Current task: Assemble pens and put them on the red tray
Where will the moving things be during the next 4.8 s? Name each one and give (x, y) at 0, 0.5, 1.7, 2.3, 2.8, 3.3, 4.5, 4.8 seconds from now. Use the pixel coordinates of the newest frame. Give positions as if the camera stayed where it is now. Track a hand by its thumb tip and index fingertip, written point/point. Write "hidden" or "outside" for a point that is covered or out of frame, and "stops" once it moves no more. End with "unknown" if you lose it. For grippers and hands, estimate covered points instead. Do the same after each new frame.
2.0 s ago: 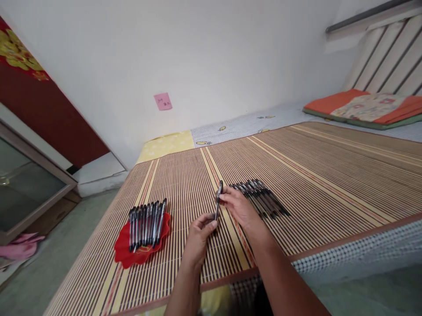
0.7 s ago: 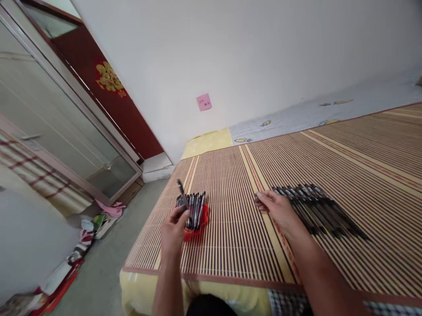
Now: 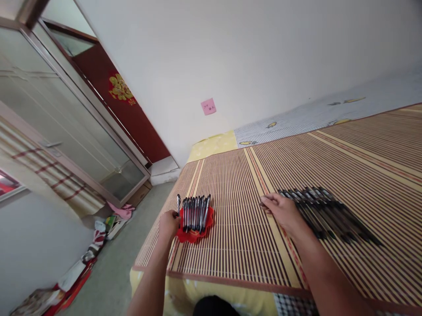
left hand: (179, 219)/(180, 218) (181, 217)/(181, 219) (216, 198)/(231, 187) (217, 204)/(215, 218) (219, 205)/(217, 218) (222, 204)/(220, 217) (242, 208)/(246, 208) (239, 207)/(244, 209)
right hand: (260, 198)/(261, 201) (260, 199)/(260, 201) (294, 180)/(271, 181) (322, 183)/(319, 190) (300, 205)/(299, 209) (295, 215)/(294, 216) (296, 212)/(295, 214) (293, 215)/(293, 216)

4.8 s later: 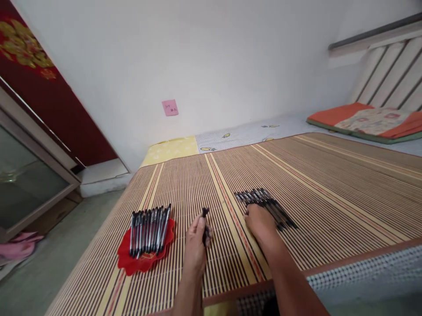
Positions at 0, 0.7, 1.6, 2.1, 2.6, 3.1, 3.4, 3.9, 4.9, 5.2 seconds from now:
clear pen with black grip: (204, 226) (219, 234) (214, 230) (216, 233) (209, 225) (215, 226) (214, 227) (215, 226) (209, 225) (210, 225)
left hand: (205, 217)/(209, 218) (221, 225)/(224, 227) (217, 223)/(218, 224) (217, 225)/(219, 236) (213, 224)/(217, 223) (217, 221)/(215, 217) (216, 221)/(214, 215) (217, 221)/(216, 216) (219, 223)/(218, 224) (222, 226)/(220, 228)
right hand: (247, 216)/(247, 217) (216, 209)/(214, 216) (212, 213)/(212, 218) (211, 214)/(218, 222) (208, 213)/(210, 222) (256, 209)/(251, 211) (251, 210)/(247, 212) (251, 211)/(251, 212) (217, 209)/(219, 212) (222, 204)/(223, 209)

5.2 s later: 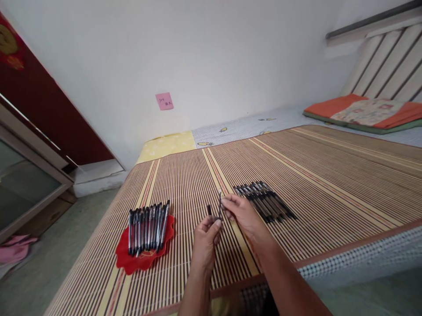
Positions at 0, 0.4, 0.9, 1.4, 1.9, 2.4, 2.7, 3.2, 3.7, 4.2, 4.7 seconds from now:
clear pen with black grip: (210, 219) (214, 220) (220, 224) (221, 223) (219, 224) (221, 229) (221, 229) (225, 231) (223, 234) (239, 301) outside
thin pen ink refill: (220, 207) (226, 210) (238, 194) (239, 194) (236, 201) hidden hidden hidden hidden hidden hidden
left hand: (222, 220)/(220, 222) (227, 223)/(223, 224) (220, 216)/(227, 222) (222, 218)/(228, 220) (225, 220)/(229, 217) (223, 219)/(225, 227) (222, 218)/(225, 227) (227, 223)/(226, 225) (230, 228)/(223, 229) (253, 289)/(240, 292) outside
right hand: (222, 199)/(223, 204) (228, 195)/(226, 196) (249, 182)/(250, 184) (252, 180)/(253, 182) (245, 184)/(242, 183) (223, 208)/(221, 208) (221, 208)/(220, 207) (219, 210)/(223, 209) (223, 212)/(224, 214) (232, 271)/(245, 272) outside/(245, 314)

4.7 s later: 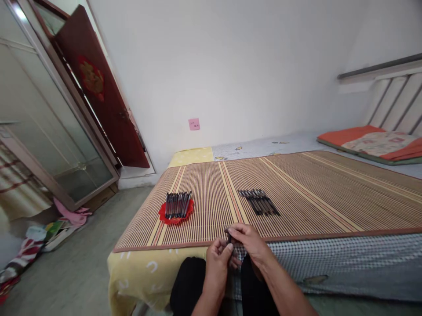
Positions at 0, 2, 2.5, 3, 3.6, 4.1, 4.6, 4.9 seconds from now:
clear pen with black grip: (229, 241) hidden hidden hidden (214, 199) (214, 200) (216, 200) (218, 201)
clear and black pen cap: hidden hidden hidden hidden hidden (237, 196) (230, 188) (229, 184)

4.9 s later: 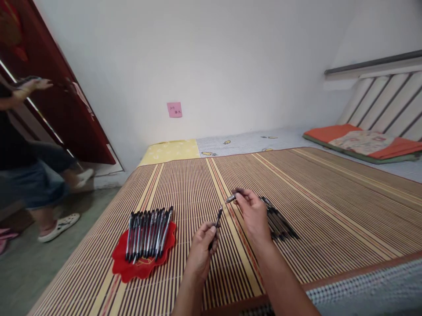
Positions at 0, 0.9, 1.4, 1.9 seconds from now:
clear pen with black grip: (216, 228) (219, 224) (151, 231) (147, 233)
clear and black pen cap: (231, 198) (223, 212) hidden hidden
left hand: (217, 226)/(217, 228) (219, 228)/(217, 230) (155, 233)/(155, 234) (153, 224)/(154, 228)
right hand: (236, 193)/(236, 190) (222, 206)/(220, 201) (220, 258)/(215, 253) (234, 287)/(220, 284)

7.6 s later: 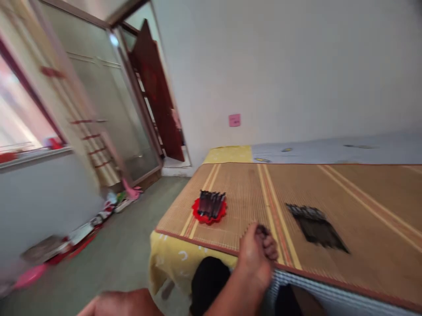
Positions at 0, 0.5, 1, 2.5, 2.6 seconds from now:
left hand: (256, 219)/(264, 233) (269, 262)/(268, 283) (254, 253)/(254, 267) (261, 208)/(261, 214) (256, 205)/(258, 212)

